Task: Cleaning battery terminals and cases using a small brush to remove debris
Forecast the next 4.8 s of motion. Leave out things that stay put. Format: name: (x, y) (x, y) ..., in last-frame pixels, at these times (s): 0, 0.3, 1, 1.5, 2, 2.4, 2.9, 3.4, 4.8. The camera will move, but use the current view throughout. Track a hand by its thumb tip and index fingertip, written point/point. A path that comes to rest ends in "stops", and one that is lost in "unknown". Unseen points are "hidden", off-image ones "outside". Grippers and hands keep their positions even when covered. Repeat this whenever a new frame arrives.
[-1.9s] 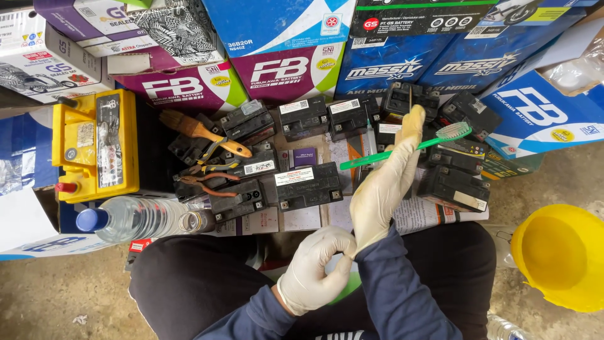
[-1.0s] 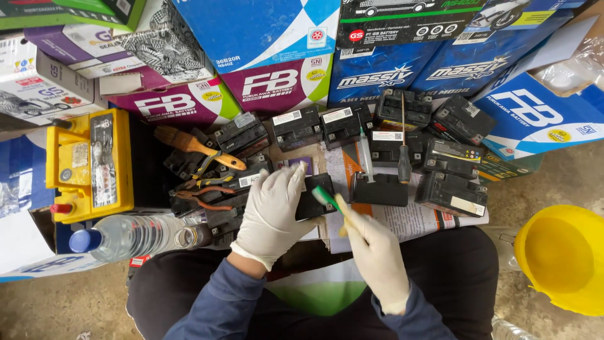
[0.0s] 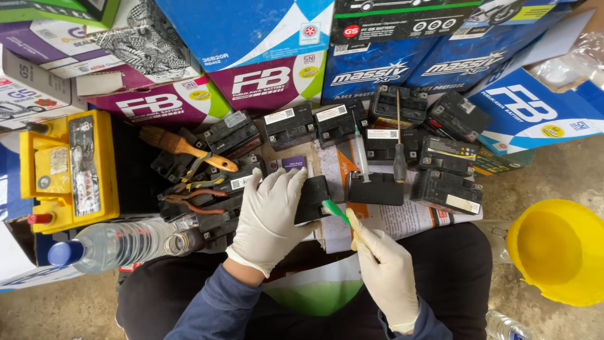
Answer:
green toothbrush: (346, 221) (339, 198) (323, 210) (316, 211) (334, 201) (333, 198) (339, 228) (346, 217) (321, 235)
left hand: (319, 227)/(303, 173) (323, 220)/(309, 175) (312, 223)/(290, 173) (307, 222)/(286, 174) (304, 224)/(283, 175) (300, 221)/(280, 176) (303, 222)/(283, 173) (304, 221)/(283, 174) (310, 223)/(292, 172)
right hand: (358, 241)/(352, 214) (344, 215)/(342, 189) (333, 234)/(331, 204) (323, 234)/(320, 203) (341, 226)/(340, 194) (340, 217)/(337, 189) (343, 243)/(340, 218) (351, 240)/(351, 213) (337, 256)/(325, 231)

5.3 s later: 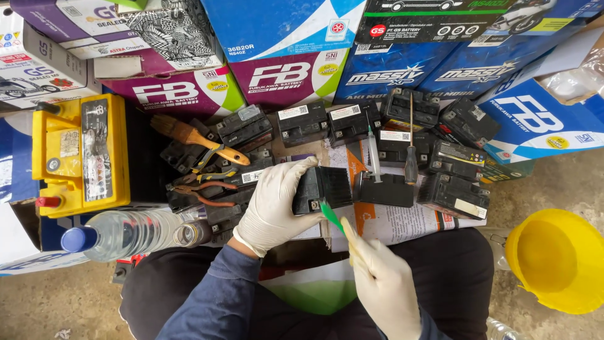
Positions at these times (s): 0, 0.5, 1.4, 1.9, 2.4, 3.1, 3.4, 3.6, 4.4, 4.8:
green toothbrush: (341, 228) (344, 212) (372, 219) (328, 210) (343, 180) (325, 197) (332, 194) (339, 187) (323, 199) (330, 194)
small black battery with white label: (321, 190) (328, 181) (331, 182) (323, 183) (318, 186) (321, 184) (321, 183) (320, 183) (297, 186) (301, 190)
left hand: (329, 214)/(315, 163) (340, 197)/(327, 150) (332, 211)/(329, 152) (317, 212)/(309, 149) (315, 211)/(299, 144) (314, 208)/(292, 143) (314, 213)/(282, 149) (322, 212)/(302, 165) (307, 207)/(291, 163) (307, 210)/(296, 159)
right hand: (355, 251)/(347, 223) (359, 238)/(351, 216) (381, 243)/(381, 216) (344, 236)/(332, 206) (358, 204)/(346, 171) (344, 221)/(329, 193) (345, 218)/(336, 188) (356, 213)/(345, 182) (342, 223)/(324, 192) (348, 220)/(333, 189)

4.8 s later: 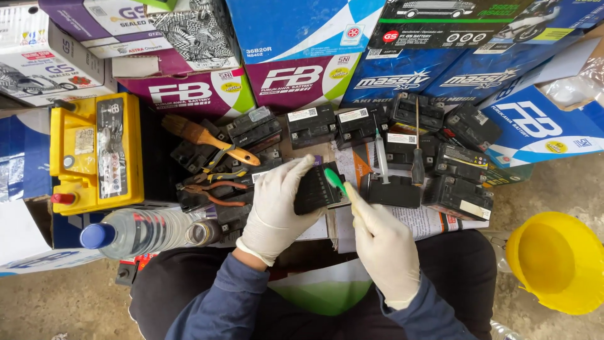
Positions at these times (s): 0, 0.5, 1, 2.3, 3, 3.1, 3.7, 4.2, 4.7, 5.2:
green toothbrush: (344, 192) (322, 205) (330, 214) (318, 219) (314, 193) (337, 177) (314, 201) (327, 210) (342, 198) (352, 201)
left hand: (321, 208)/(312, 157) (315, 207)/(299, 167) (320, 211)/(302, 170) (314, 211)/(301, 169) (324, 210)/(295, 167) (324, 211)/(286, 159) (324, 210)/(272, 154) (324, 210)/(301, 168) stops
right hand: (362, 218)/(349, 186) (340, 230)/(329, 201) (351, 239)/(337, 210) (334, 242)/(323, 214) (334, 215)/(318, 186) (352, 201)/(341, 172) (335, 222)/(321, 195) (347, 233)/(333, 206) (358, 222)/(346, 196) (366, 228)/(360, 200)

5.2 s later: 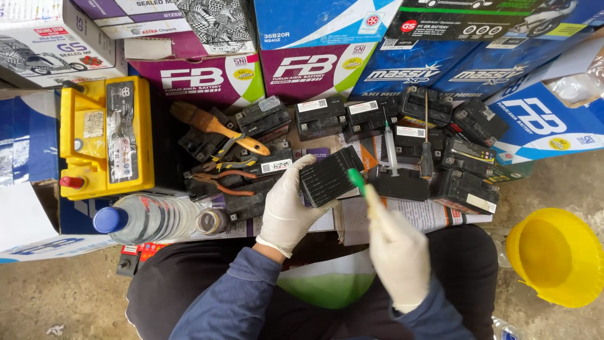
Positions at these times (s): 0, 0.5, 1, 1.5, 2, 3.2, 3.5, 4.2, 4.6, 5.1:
green toothbrush: (363, 192) (361, 198) (330, 212) (366, 179) (361, 170) (320, 191) (336, 173) (363, 184) (345, 194) (342, 207)
right hand: (377, 218)/(372, 191) (378, 223)/(367, 196) (346, 238)/(337, 210) (379, 200)/(373, 175) (373, 191)/(365, 162) (340, 217)/(326, 185) (352, 198)/(340, 165) (378, 207)/(368, 180) (361, 218)/(352, 191) (355, 229)/(352, 203)

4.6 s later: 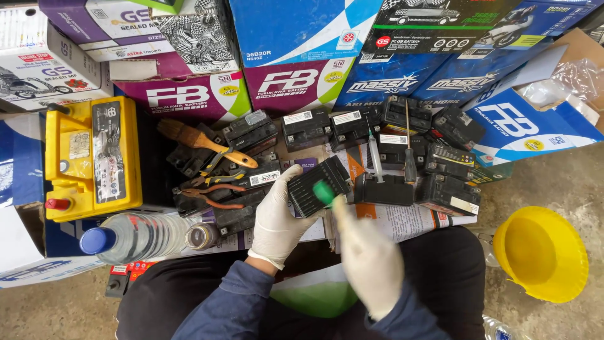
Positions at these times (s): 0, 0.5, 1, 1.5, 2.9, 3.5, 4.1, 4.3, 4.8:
green toothbrush: (333, 203) (331, 216) (349, 207) (348, 208) (317, 223) (351, 193) (332, 199) (317, 205) (331, 185)
left hand: (324, 210)/(299, 168) (324, 208)/(300, 169) (323, 209)/(300, 168) (324, 211)/(300, 168) (317, 209)/(299, 169) (323, 210)/(300, 168) (323, 210)/(298, 168) (317, 210)/(301, 168) (323, 210)/(290, 159)
right hand: (349, 226)/(339, 200) (345, 236)/(340, 211) (357, 229)/(350, 193) (354, 232)/(351, 201) (331, 251)/(326, 226) (360, 219)/(356, 193) (348, 225)/(341, 195) (333, 235)/(325, 204) (350, 212)/(338, 179)

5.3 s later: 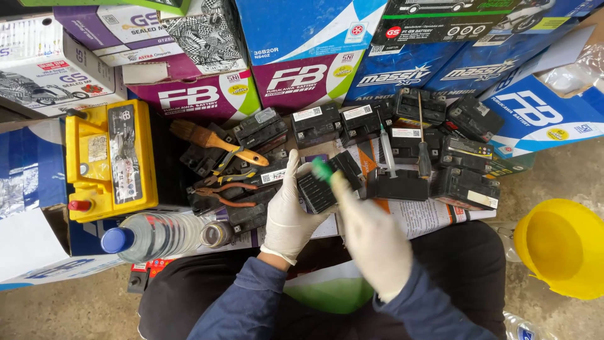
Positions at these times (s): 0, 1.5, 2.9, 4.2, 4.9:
green toothbrush: (331, 183) (354, 167) (353, 183) (321, 208) (352, 196)
left hand: (338, 208)/(290, 151) (333, 209)/(311, 165) stops
right hand: (352, 209)/(339, 173) (365, 198)/(358, 166) (367, 208)/(358, 179) (341, 233)/(328, 206) (367, 223)/(362, 193)

